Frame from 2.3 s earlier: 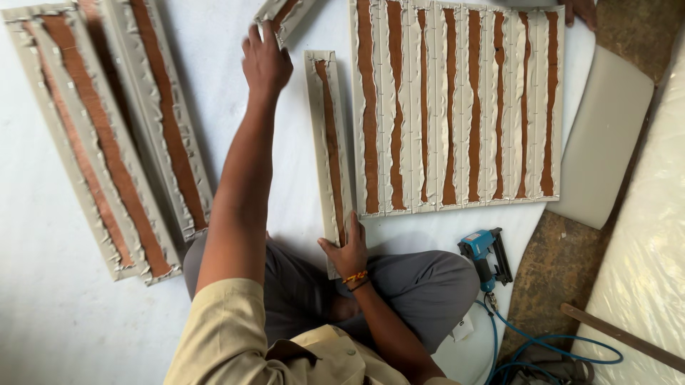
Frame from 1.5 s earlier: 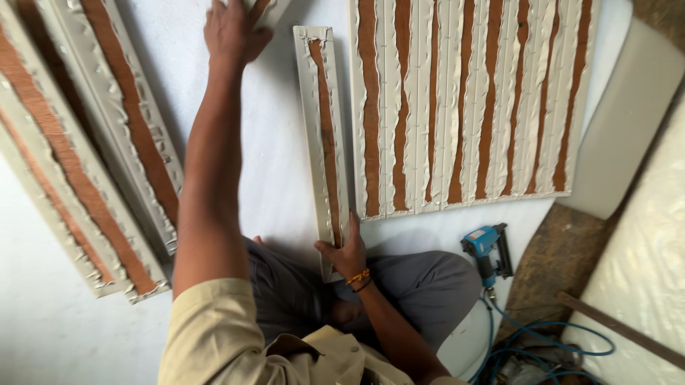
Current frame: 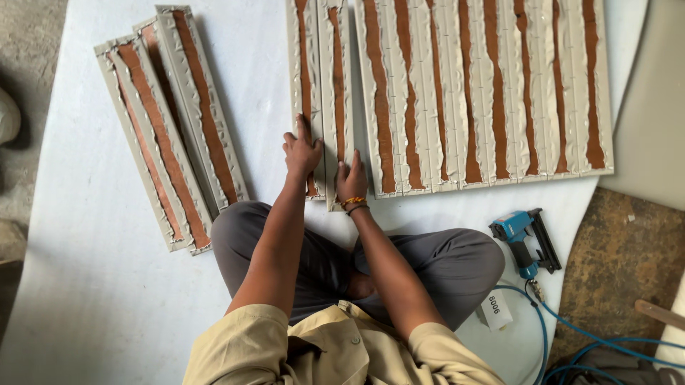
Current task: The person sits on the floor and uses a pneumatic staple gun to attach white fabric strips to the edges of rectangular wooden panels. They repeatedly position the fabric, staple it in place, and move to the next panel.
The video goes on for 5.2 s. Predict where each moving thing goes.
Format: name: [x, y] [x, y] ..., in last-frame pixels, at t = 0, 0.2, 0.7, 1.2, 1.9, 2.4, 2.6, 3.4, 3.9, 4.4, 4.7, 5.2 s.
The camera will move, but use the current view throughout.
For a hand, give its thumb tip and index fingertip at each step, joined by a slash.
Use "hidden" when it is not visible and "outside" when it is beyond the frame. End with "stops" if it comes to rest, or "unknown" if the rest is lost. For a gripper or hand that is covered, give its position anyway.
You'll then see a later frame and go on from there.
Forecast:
fabric-edged wooden strip: [338, 91] [337, 86] [336, 98] [338, 138] [339, 137] [339, 138] [339, 136] [338, 126] [338, 120] stops
fabric-edged wooden strip: [305, 80] [305, 83] [305, 96] [306, 139] [307, 140] [308, 140] [308, 139] [306, 127] [306, 122] stops
left hand: [323, 140]/[295, 109] [324, 141]/[298, 111] [323, 145]/[296, 115] [327, 148]/[294, 118] [329, 145]/[296, 114] [328, 146]/[296, 117] [328, 144]/[296, 116] [347, 145]/[294, 124] [354, 148]/[292, 128] [354, 144]/[295, 128] stops
right hand: [339, 156]/[358, 141] [339, 147]/[358, 129] [336, 147]/[356, 131] [335, 153]/[354, 136] [338, 149]/[356, 132] [337, 151]/[356, 134] [338, 151]/[356, 134] [337, 154]/[356, 138] [333, 156]/[350, 139] [352, 144]/[340, 145] [337, 155]/[342, 146] [518, 220]/[523, 227]

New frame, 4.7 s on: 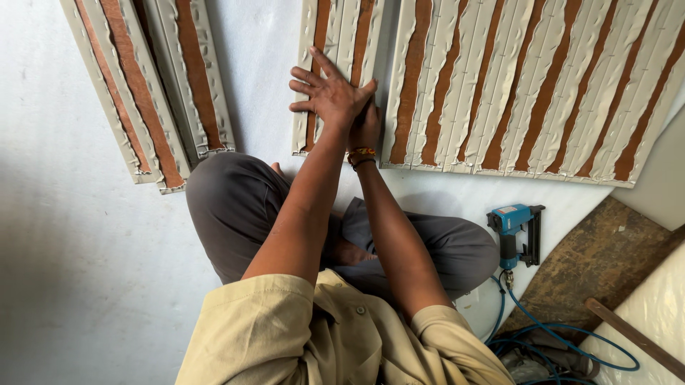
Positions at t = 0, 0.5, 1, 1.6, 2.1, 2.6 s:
fabric-edged wooden strip: [319, 49] [322, 45] [325, 50] [329, 56] [332, 69] [330, 62]
blue pneumatic staple gun: [515, 231] [515, 231] [520, 228] [590, 141] [365, 40] [356, 29]
left hand: [374, 85]/[308, 49] [376, 84]/[310, 49] [379, 83]/[314, 51] [384, 81]/[317, 52] [359, 79]/[319, 47] [345, 75]/[313, 43]
right hand: [352, 97]/[359, 86] [528, 211]/[531, 218] [509, 237]/[527, 236] [570, 175]/[588, 155] [365, 31]/[374, 40] [355, 22]/[362, 35]

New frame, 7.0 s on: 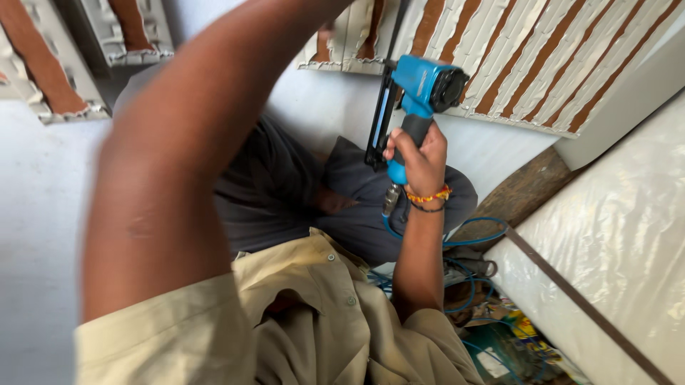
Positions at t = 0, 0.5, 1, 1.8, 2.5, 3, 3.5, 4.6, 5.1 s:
fabric-edged wooden strip: hidden [365, 36] [364, 27] [370, 30] [379, 34] [382, 31] [380, 27] hidden outside
fabric-edged wooden strip: hidden [313, 30] [310, 34] [318, 47] [330, 60] [334, 62] [333, 49] hidden outside
blue pneumatic staple gun: [415, 107] [417, 133] [393, 134] [415, 107] [382, 90] [387, 85] [412, 96] [444, 86] [440, 104]
right hand: [397, 131]/[402, 116] [399, 160]/[403, 154] [378, 167]/[384, 161] [401, 143]/[405, 145] [364, 123]/[367, 125] [366, 119]/[368, 121] [388, 128]/[390, 128] [416, 118]/[423, 111] [418, 138]/[432, 111]

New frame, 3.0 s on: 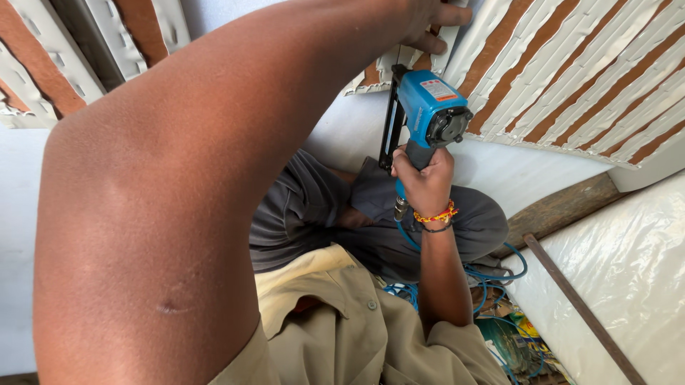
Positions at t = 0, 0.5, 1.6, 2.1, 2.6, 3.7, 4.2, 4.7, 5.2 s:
fabric-edged wooden strip: [428, 43] [427, 38] hidden outside outside outside outside outside outside
fabric-edged wooden strip: [370, 73] [371, 58] hidden outside outside outside outside outside outside
blue pneumatic staple gun: [426, 118] [451, 134] [489, 136] [481, 156] [409, 68] [440, 144] [447, 191] [458, 203] [507, 239]
left hand: [426, 45]/[466, 37] [411, 38]/[453, 48] unknown
right hand: [397, 152]/[399, 154] [420, 164]/[423, 165] [452, 165]/[461, 158] [450, 188]/[471, 161] [384, 100]/[391, 95] [411, 170]/[431, 144] [423, 212]/[441, 189] [431, 223]/[453, 202] [470, 253]/[498, 240]

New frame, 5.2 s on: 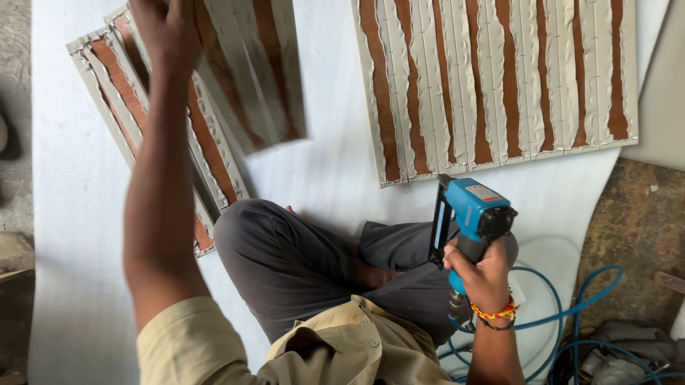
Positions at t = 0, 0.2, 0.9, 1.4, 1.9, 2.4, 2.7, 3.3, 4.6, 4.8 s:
fabric-edged wooden strip: [270, 48] [281, 62] [323, 105] [328, 110] [345, 130] [347, 134] [361, 138] [365, 133] [363, 125] [361, 127]
fabric-edged wooden strip: [219, 64] [245, 89] [296, 130] [291, 126] [303, 139] [310, 145] [330, 158] [330, 147] [326, 140] [324, 141]
blue pneumatic staple gun: [469, 222] [441, 216] [399, 184] [377, 209] [392, 197] [389, 178] [382, 170] [384, 169] [375, 157] [375, 157]
left hand: outside [189, 16]/[192, 18] [287, 144]/[286, 96] [313, 162]/[365, 138] [308, 179]/[367, 140] [305, 179]/[367, 141] [341, 157]/[376, 146] [345, 158]/[383, 142] [335, 152]/[382, 140] [334, 156]/[380, 138]
right hand: [448, 249]/[463, 228] [425, 244]/[438, 219] [399, 213]/[406, 192] [379, 234]/[387, 216] [388, 223]/[393, 202] [383, 203]/[389, 189] [379, 195]/[383, 194] [381, 196]/[383, 198] [375, 183]/[377, 185] [376, 181]/[379, 181]

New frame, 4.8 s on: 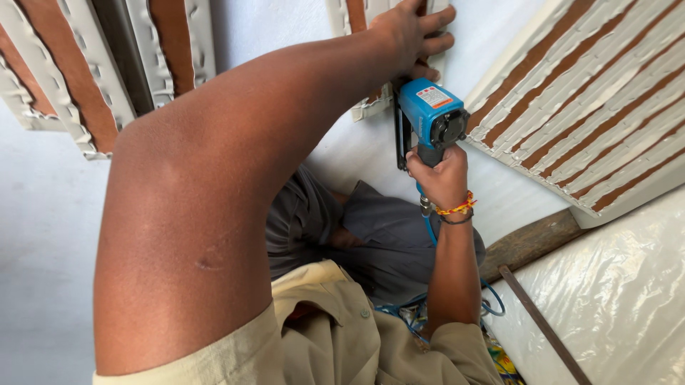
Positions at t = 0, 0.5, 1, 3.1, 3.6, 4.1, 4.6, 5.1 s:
fabric-edged wooden strip: [417, 43] [418, 27] [425, 15] hidden hidden outside outside outside
fabric-edged wooden strip: [359, 30] [361, 48] [367, 54] hidden hidden outside outside outside
blue pneumatic staple gun: [428, 124] [458, 122] [428, 87] outside outside [532, 183] [498, 210] [485, 198]
left hand: [362, 65]/[431, 79] [362, 45]/[436, 45] [365, 32]/[440, 21] unknown
right hand: [412, 155]/[414, 157] [432, 155]/[435, 157] [409, 126]/[413, 129] [409, 14]/[419, 2] [412, 16]/[422, 5] [511, 212]/[529, 194] [482, 215]/[503, 207] [478, 203]/[481, 198]

